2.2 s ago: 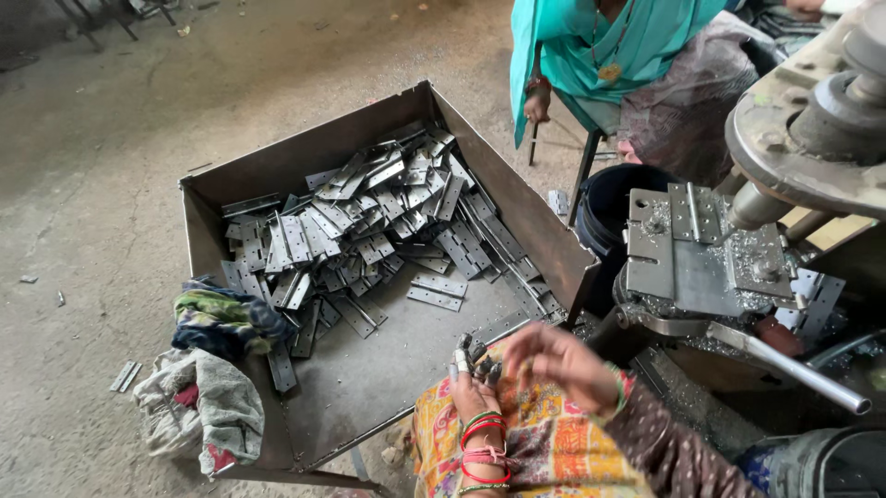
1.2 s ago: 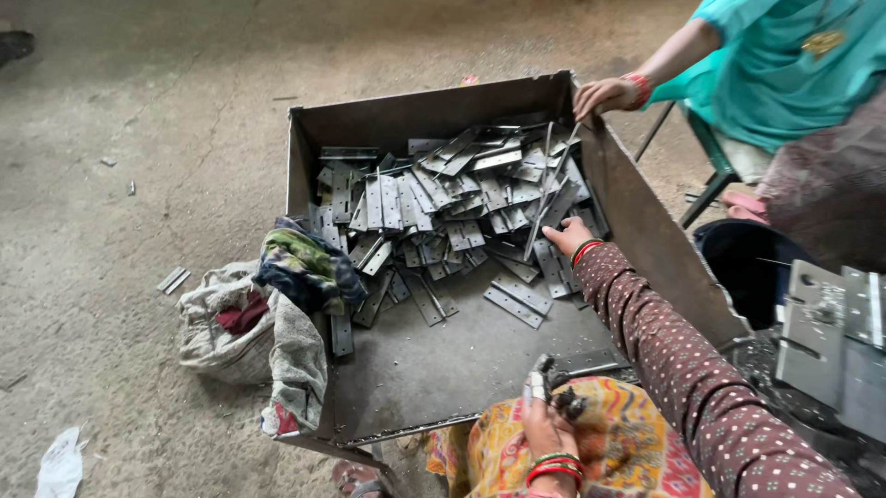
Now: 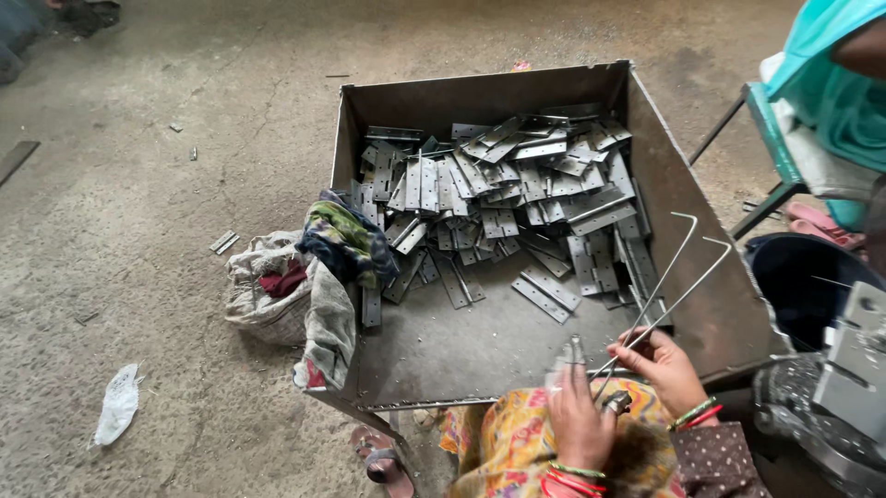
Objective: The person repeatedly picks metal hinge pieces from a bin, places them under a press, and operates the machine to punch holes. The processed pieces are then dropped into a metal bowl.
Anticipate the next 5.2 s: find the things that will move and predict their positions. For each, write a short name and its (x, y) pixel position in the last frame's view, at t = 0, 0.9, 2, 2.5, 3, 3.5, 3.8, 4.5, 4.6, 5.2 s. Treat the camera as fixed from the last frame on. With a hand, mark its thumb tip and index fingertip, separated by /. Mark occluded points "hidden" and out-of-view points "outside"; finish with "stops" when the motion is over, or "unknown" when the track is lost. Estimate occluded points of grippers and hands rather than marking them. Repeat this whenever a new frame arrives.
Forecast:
two-pronged wire hook: (651, 313) (506, 163) (505, 324) (509, 127) (520, 209) (491, 302) (540, 289) (539, 236) (525, 258) (535, 302)
pile of steel hinges: (491, 191) (502, 187) (505, 242) (505, 231) (498, 242) (507, 251) (510, 246) (494, 249) (497, 250) (510, 262)
left hand: (605, 401)/(572, 360) (462, 218)/(454, 203) (464, 381)/(458, 344) (482, 178)/(469, 159) (487, 258)/(488, 233) (456, 379)/(448, 338) (492, 357)/(489, 312) (499, 281)/(500, 254) (488, 307)/(489, 279) (493, 390)/(495, 344)
right hand: (622, 344)/(621, 335) (717, 291)/(743, 264) (715, 288)/(739, 268) (708, 286)/(729, 268) (705, 285)/(724, 268) (707, 291)/(728, 274) (703, 288)/(724, 274) (705, 288)/(724, 276) stops

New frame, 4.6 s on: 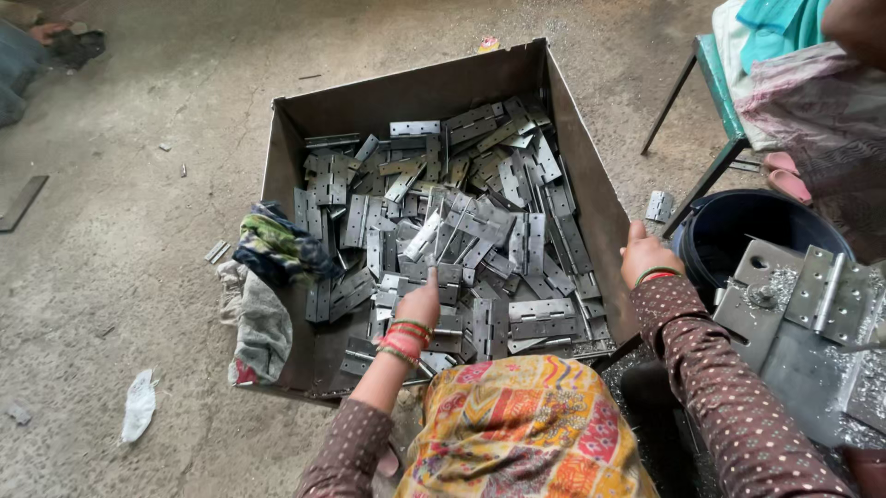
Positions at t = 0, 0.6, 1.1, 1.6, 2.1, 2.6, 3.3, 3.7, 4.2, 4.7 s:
two-pronged wire hook: (443, 246) (440, 285) (475, 263) (487, 298) (577, 180) (595, 183) stops
steel press lever: hidden hidden hidden outside outside outside outside outside outside (820, 491)
steel hinge: hidden hidden hidden hidden hidden (463, 321) (492, 324) (574, 392) (799, 399) (817, 374)
pile of steel hinges: (446, 238) (448, 249) (447, 243) (442, 255) (433, 250) stops
left hand: (429, 295)/(429, 267) (424, 371)/(422, 329) (456, 320)/(459, 289) (468, 397)/(460, 350) (520, 217)/(526, 204) (469, 333)/(476, 315) (464, 312)/(450, 297) (571, 352)/(553, 322) (775, 358)/(781, 317) (786, 425)/(783, 387)
right hand: (623, 250)/(641, 236) (623, 254)/(643, 240) (626, 248)/(644, 233) (612, 246)/(629, 230) (617, 243)/(632, 229) (610, 246)/(631, 230) (613, 247)/(632, 229) (629, 405)/(655, 376) outside outside

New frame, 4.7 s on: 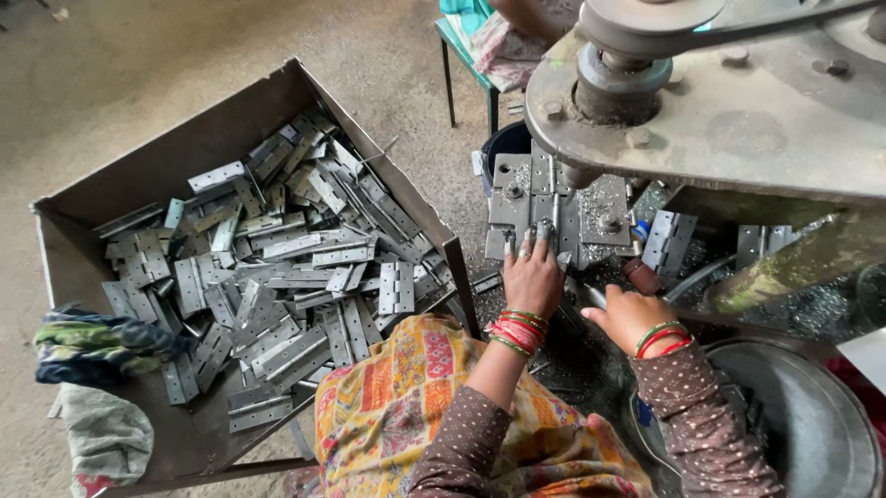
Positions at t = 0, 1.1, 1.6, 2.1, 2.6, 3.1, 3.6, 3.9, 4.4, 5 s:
steel press lever: (598, 299) (592, 345) (587, 348) (591, 344) (602, 323) (598, 323) (602, 329) (596, 342) (598, 326) (596, 327)
steel hinge: (555, 221) (552, 208) (552, 190) (556, 178) (567, 255) (528, 249) (561, 242) (559, 230) (553, 213) (554, 197)
left hand: (555, 265)/(545, 241) (547, 248)/(542, 240) (547, 238)/(545, 233) (546, 216)/(545, 213) (560, 297)/(560, 273) (560, 260)/(559, 242) (578, 275)/(552, 247) (564, 264)/(549, 240) (550, 252)/(544, 238) (551, 249)/(546, 238)
right hand: (588, 312)/(614, 304) (589, 364)/(606, 352) (587, 368)/(605, 355) (594, 364)/(611, 355) (617, 324)/(633, 304) (617, 326)/(634, 309) (616, 331)/(629, 316) (591, 360)/(613, 338) (595, 360)/(618, 339) (592, 361)/(616, 345)

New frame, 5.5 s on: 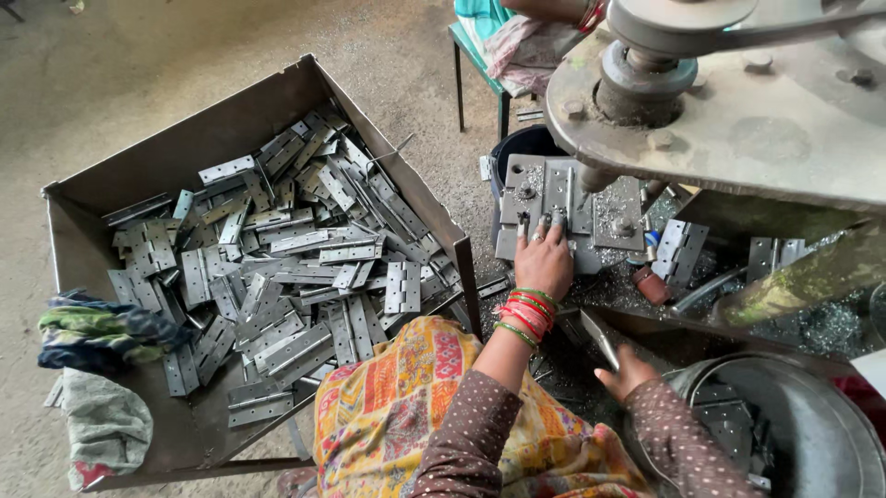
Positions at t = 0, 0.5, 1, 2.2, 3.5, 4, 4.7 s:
steel press lever: (601, 342) (604, 355) (620, 337) (615, 345) (601, 366) (601, 354) (598, 363)
steel hinge: hidden hidden (349, 284) (559, 252) (565, 224) (566, 216) (566, 201)
left hand: (563, 246)/(561, 240) (567, 256)/(564, 255) (369, 280)/(358, 261) (560, 296)/(546, 265) (561, 258)/(556, 247) (563, 261)/(557, 250) (561, 244)/(558, 235)
right hand: (597, 366)/(621, 350) (600, 383)/(621, 376) (640, 344)/(655, 335) (619, 354)/(628, 341) (598, 381)/(618, 371) (599, 376)/(621, 360) (593, 382)/(615, 372)

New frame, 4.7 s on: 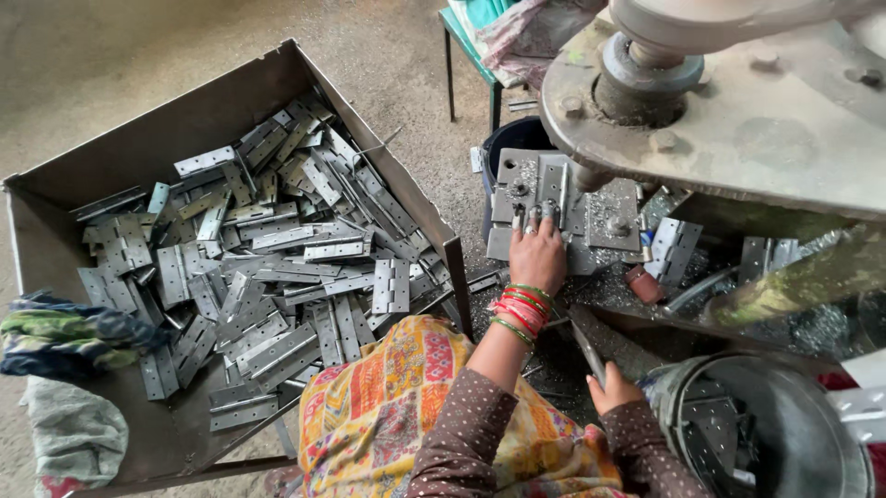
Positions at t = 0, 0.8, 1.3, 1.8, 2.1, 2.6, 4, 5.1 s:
steel press lever: (591, 357) (599, 344) (599, 338) (607, 339) (608, 339) (593, 349) (604, 346) (601, 346)
steel hinge: (561, 195) (561, 187) (581, 280) (548, 229) (564, 248) (562, 227) (566, 218) (567, 195)
left hand: (556, 240)/(552, 229) (551, 231)/(549, 229) (570, 300)/(573, 286) (541, 254)/(527, 227) (572, 288)/(552, 252) (561, 270)/(554, 252) (560, 258)/(556, 249) (556, 246)/(555, 241)
right hand: (586, 375)/(608, 365) (596, 364)/(619, 350) (619, 337)/(639, 325) (620, 345)/(638, 330) (619, 347)/(637, 330) (588, 373)/(608, 359) (601, 367)/(621, 347) (591, 372)/(618, 354)

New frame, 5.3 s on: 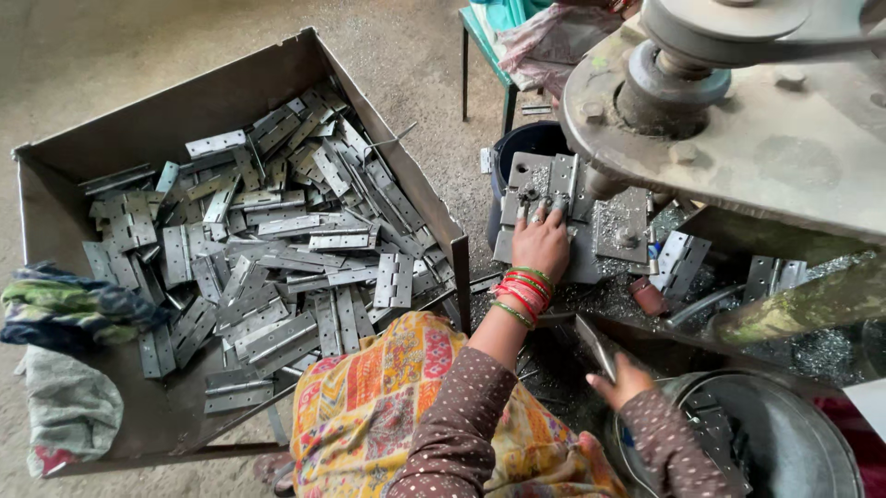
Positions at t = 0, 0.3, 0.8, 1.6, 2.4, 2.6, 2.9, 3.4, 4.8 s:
steel press lever: (599, 353) (600, 341) (616, 334) (600, 329) (608, 338) (609, 337) (604, 332) (600, 345) (603, 340)
steel hinge: hidden hidden (333, 316) (382, 266) (548, 251) (566, 254) (574, 235) (573, 224) (574, 215)
left hand: (560, 231)/(558, 231) (555, 252)/(552, 245) (349, 321)/(326, 308) (358, 270)/(346, 263) (524, 277)/(501, 253) (548, 300)/(526, 267) (572, 278)/(564, 253) (570, 272)/(564, 249) (563, 259)/(558, 244)
right hand: (588, 371)/(615, 359) (589, 367)/(613, 365) (626, 331)/(645, 325) (615, 343)/(629, 329) (617, 343)/(628, 329) (617, 345)/(629, 330) (617, 346)/(630, 332) (591, 372)/(616, 346) (595, 369)/(619, 353)

